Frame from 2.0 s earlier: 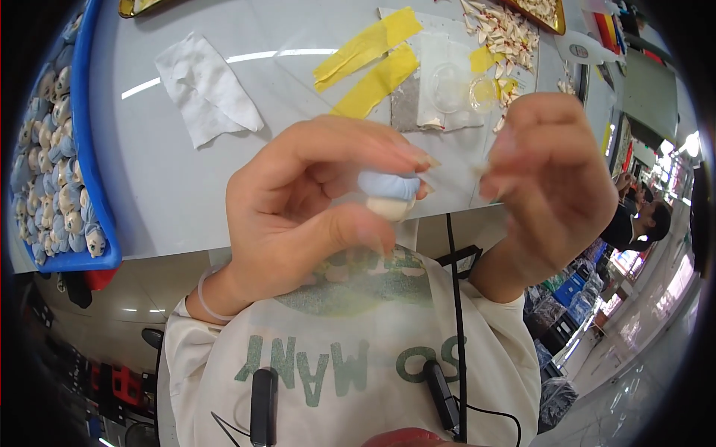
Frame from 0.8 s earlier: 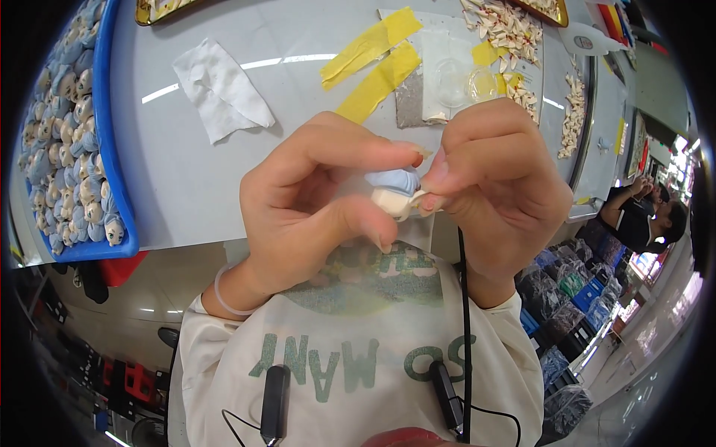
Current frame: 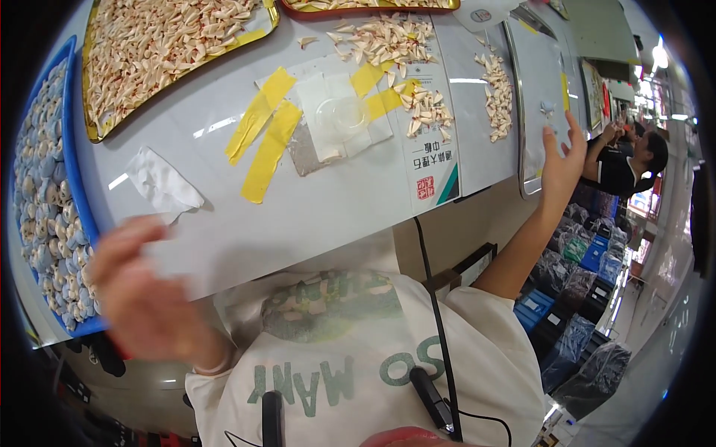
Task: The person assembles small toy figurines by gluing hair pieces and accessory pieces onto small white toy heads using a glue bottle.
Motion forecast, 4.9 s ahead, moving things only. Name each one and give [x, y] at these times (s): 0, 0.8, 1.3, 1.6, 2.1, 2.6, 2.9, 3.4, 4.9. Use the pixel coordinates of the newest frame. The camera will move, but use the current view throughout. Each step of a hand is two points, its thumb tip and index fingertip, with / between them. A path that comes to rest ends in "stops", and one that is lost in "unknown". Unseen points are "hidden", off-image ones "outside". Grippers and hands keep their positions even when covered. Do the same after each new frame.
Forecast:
blue-haired toy head: hidden hidden [51, 256] [58, 310] [259, 251] [277, 235] [258, 240] [252, 242] [247, 223]
small cream pointed ear piece: hidden hidden [487, 98] [437, 114] [351, 127] [358, 149] [329, 233] [325, 240] [268, 220]
left hand: [157, 284]/[128, 249] [72, 236]/[57, 221] [58, 244]/[49, 232] [64, 300]/[51, 286] [274, 298]/[272, 223] [292, 287]/[274, 211] [284, 283]/[258, 204] [256, 278]/[248, 209] [229, 258]/[232, 195]
right hand: [553, 126]/[565, 114] [474, 74]/[476, 67] [489, 104]/[491, 94] [454, 98]/[457, 87] [381, 112]/[373, 100] [363, 156]/[370, 135] [325, 254]/[346, 211] [321, 255]/[340, 216] [490, 75]/[493, 65]

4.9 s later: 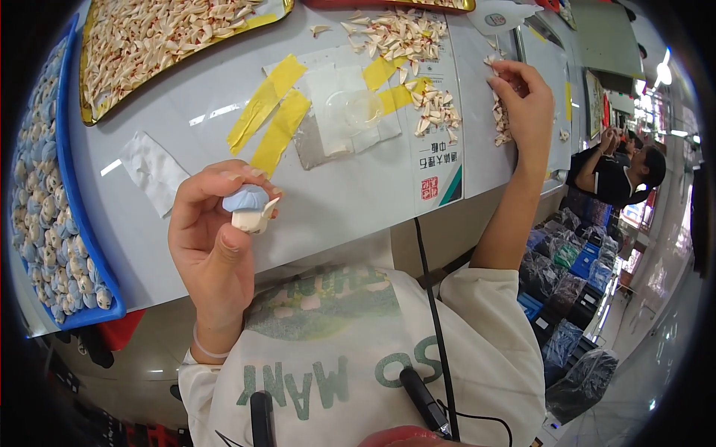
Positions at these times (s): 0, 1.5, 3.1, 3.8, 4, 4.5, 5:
blue-haired toy head: [248, 208] [255, 217] [265, 222] [266, 234] [268, 227] [270, 222] [295, 242]
small cream pointed ear piece: [493, 74] [475, 155] [457, 114] [379, 112] [371, 114] [381, 137] [308, 241]
left hand: [228, 244]/[232, 177] [239, 259]/[240, 186] [268, 255]/[267, 194] [295, 292]/[279, 216] [285, 291]/[286, 202] [281, 293]/[274, 195] [300, 261]/[279, 219]
right hand: [497, 78]/[502, 69] [478, 155]/[478, 147] [448, 129]/[463, 109] [406, 100]/[410, 87] [391, 100]/[392, 89] [383, 141]/[392, 120] [307, 234]/[327, 218]

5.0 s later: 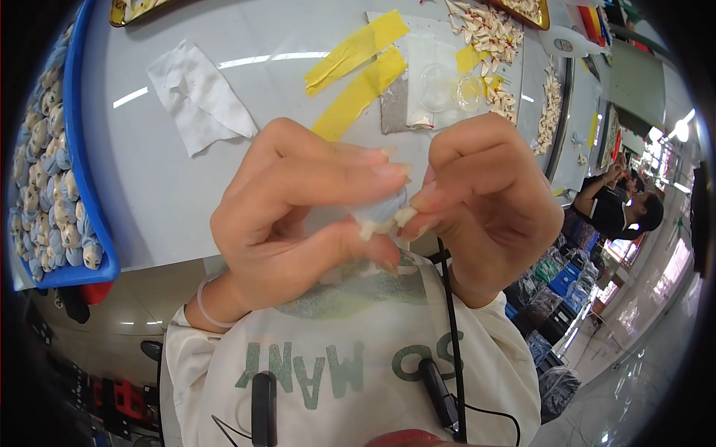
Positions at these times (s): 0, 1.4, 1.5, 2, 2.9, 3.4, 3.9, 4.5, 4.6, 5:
blue-haired toy head: hidden hidden hidden [38, 195] [352, 198] [377, 181] [384, 220] [370, 209] [373, 207] [365, 195]
small cream pointed ear piece: hidden hidden hidden hidden [459, 106] [477, 111] [399, 220] [390, 210] [390, 211] [382, 197]
right hand: [405, 206]/[434, 194] [550, 130]/[556, 124] [540, 120]/[545, 117] [564, 121]/[563, 113] [471, 105]/[477, 95] [476, 121]/[493, 107] [390, 218]/[425, 208] [510, 152]/[531, 144] [528, 106]/[539, 97] [489, 72]/[496, 65]

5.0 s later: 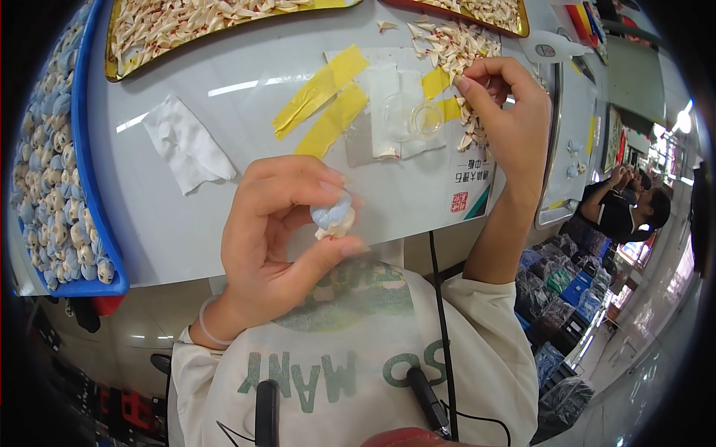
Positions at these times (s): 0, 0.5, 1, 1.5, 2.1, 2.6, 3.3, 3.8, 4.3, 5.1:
blue-haired toy head: [332, 215] [334, 215] [336, 231] [331, 225] [329, 233] [352, 250] hidden hidden hidden hidden
blue-haired toy head: hidden hidden hidden hidden hidden hidden hidden hidden [43, 223] [324, 204]
small cream pointed ear piece: [459, 82] [516, 118] [475, 128] [438, 129] [364, 236] [381, 240] hidden hidden hidden hidden
left hand: [350, 246]/[331, 192] [353, 249]/[330, 190] [352, 271]/[338, 202] [344, 277]/[332, 199] [340, 284]/[322, 194] [369, 278]/[354, 223] unknown
right hand: [470, 81]/[478, 73] [513, 127]/[523, 113] [478, 134]/[488, 122] [465, 116]/[460, 107] [367, 229]/[389, 213] [385, 251]/[406, 195] [566, 154]/[573, 141] [541, 126]/[542, 124] [561, 132]/[555, 125] [503, 122]/[514, 108]

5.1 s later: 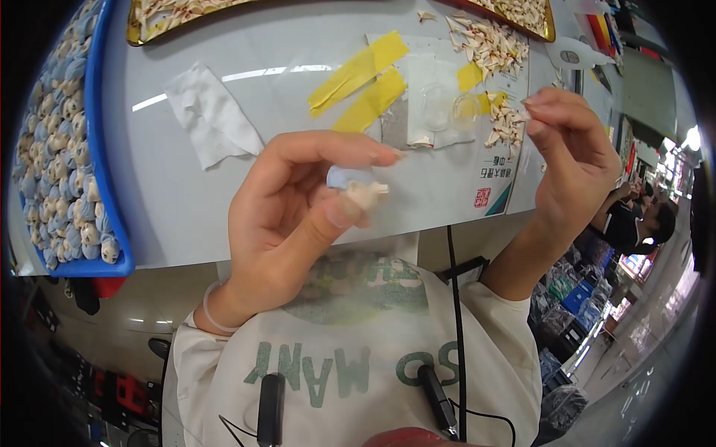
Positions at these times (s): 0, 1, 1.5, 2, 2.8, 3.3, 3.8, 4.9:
blue-haired toy head: [355, 187] [384, 212] [386, 238] [370, 227] [367, 211] [365, 213] [364, 216] [370, 212]
small cream pointed ear piece: [524, 113] [479, 209] [400, 238] [388, 233] [382, 212] [380, 216] [377, 217] hidden
small cream pointed ear piece: hidden hidden hidden hidden [503, 116] [552, 146] [545, 158] [465, 103]
left hand: [352, 205]/[352, 144] [392, 259]/[384, 181] [396, 261]/[391, 204] [394, 250]/[383, 197] [382, 235]/[375, 186] [382, 240]/[373, 185] [372, 235]/[373, 179] [385, 257]/[385, 190]
right hand: [533, 120]/[545, 107] [469, 228]/[499, 198] [402, 230]/[428, 238] [507, 162]/[524, 152] [519, 119]/[524, 111] [548, 154]/[558, 142] [545, 157]/[545, 144] [492, 115]/[494, 104]

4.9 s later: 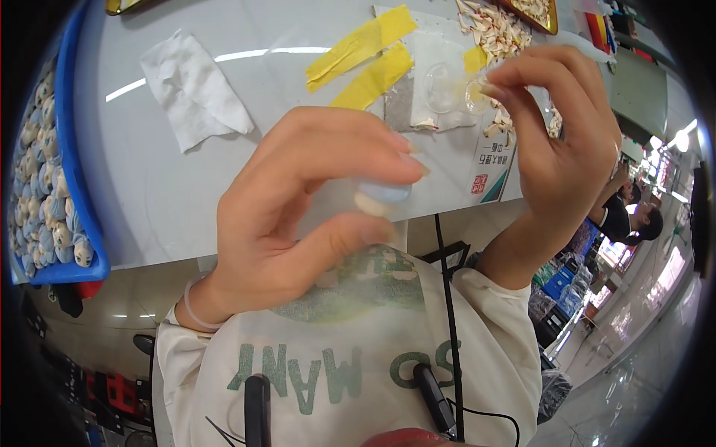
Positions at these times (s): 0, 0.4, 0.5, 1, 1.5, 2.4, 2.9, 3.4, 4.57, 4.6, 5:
blue-haired toy head: [380, 197] [371, 206] [368, 209] [383, 231] [386, 245] hidden hidden hidden hidden hidden hidden
blue-haired toy head: hidden hidden hidden hidden hidden hidden hidden [31, 186] [335, 175] [343, 173] [361, 174]
small cream pointed ear piece: [479, 84] [417, 209] [398, 208] [412, 217] [408, 242] hidden hidden hidden hidden hidden hidden
small cream pointed ear piece: hidden hidden hidden hidden hidden hidden hidden [559, 126] [503, 96] [499, 99] [483, 93]
left hand: [394, 247]/[400, 172] [385, 276]/[367, 157] [375, 280]/[362, 168] [391, 276]/[384, 199] [384, 289]/[390, 215] unknown
right hand: [505, 98]/[512, 88] [416, 223]/[451, 183] [398, 219]/[433, 190] [405, 212]/[433, 211] [402, 237]/[438, 223] [580, 150]/[592, 140] [556, 98]/[559, 93] [561, 129]/[568, 122] [517, 106]/[530, 93] [508, 105]/[520, 92] [498, 96]/[510, 87]

